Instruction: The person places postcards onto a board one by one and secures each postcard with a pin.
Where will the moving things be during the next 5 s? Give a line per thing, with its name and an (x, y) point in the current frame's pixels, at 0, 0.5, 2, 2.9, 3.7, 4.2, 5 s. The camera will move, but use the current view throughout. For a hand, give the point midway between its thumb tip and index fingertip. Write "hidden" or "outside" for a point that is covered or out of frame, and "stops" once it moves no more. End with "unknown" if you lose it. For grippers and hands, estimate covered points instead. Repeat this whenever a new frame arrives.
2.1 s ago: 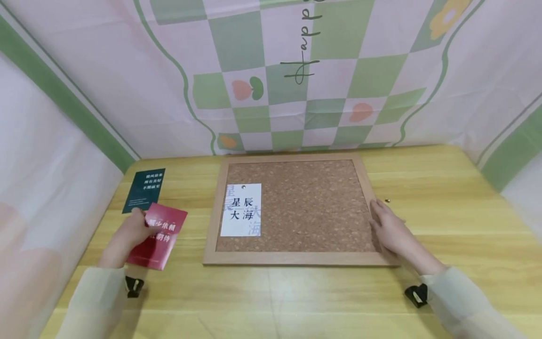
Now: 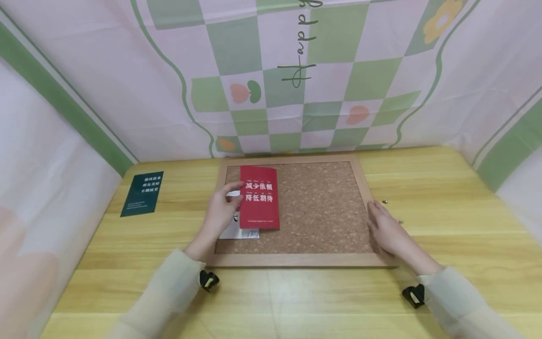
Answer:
red postcard: (259, 198) (279, 209) stops
left hand: (254, 189) (275, 199) (293, 216) (293, 216) unknown

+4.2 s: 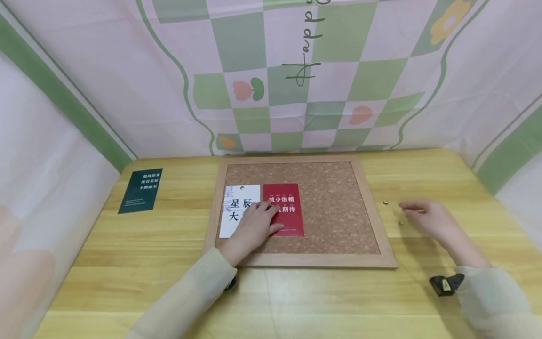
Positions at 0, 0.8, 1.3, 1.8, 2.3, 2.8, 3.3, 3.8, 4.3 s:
small metal pin: (401, 223) (399, 225) (395, 222) (367, 197) (322, 183) (289, 183) (281, 182) stops
right hand: (414, 207) (410, 223) (407, 221) (379, 197) (335, 181) (304, 177) (294, 177) (291, 182) (291, 182)

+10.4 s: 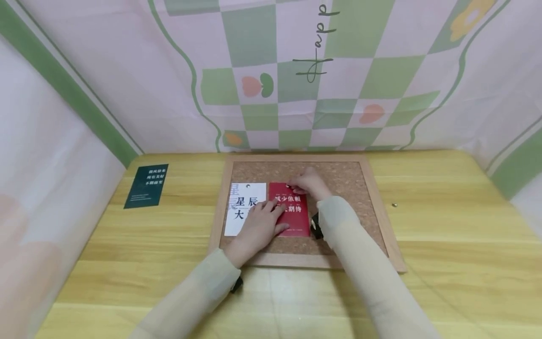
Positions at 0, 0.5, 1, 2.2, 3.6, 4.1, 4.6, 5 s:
right hand: (301, 183) (302, 184) (303, 184) (329, 181) (390, 214) stops

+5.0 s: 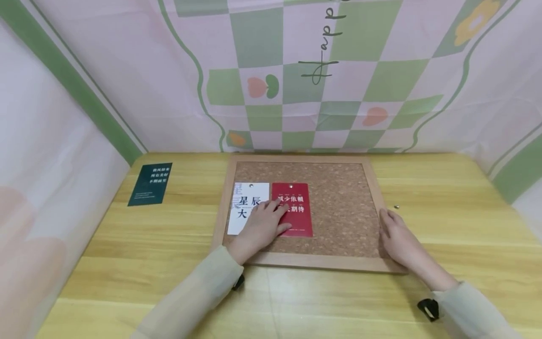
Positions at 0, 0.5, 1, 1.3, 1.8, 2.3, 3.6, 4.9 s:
left hand: (302, 215) (300, 215) (286, 206) (248, 190) (185, 177) (161, 187) (159, 190) (159, 208)

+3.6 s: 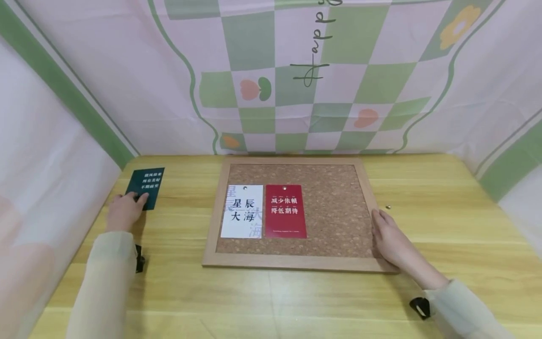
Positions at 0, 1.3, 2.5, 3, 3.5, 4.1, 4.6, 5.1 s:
dark green postcard: (143, 189) (144, 195) (147, 185) (154, 179) (173, 162) (224, 156) (265, 172) (302, 194)
left hand: (152, 194) (151, 212) (146, 190) (151, 182) (172, 169) (222, 166) (258, 172) (296, 191)

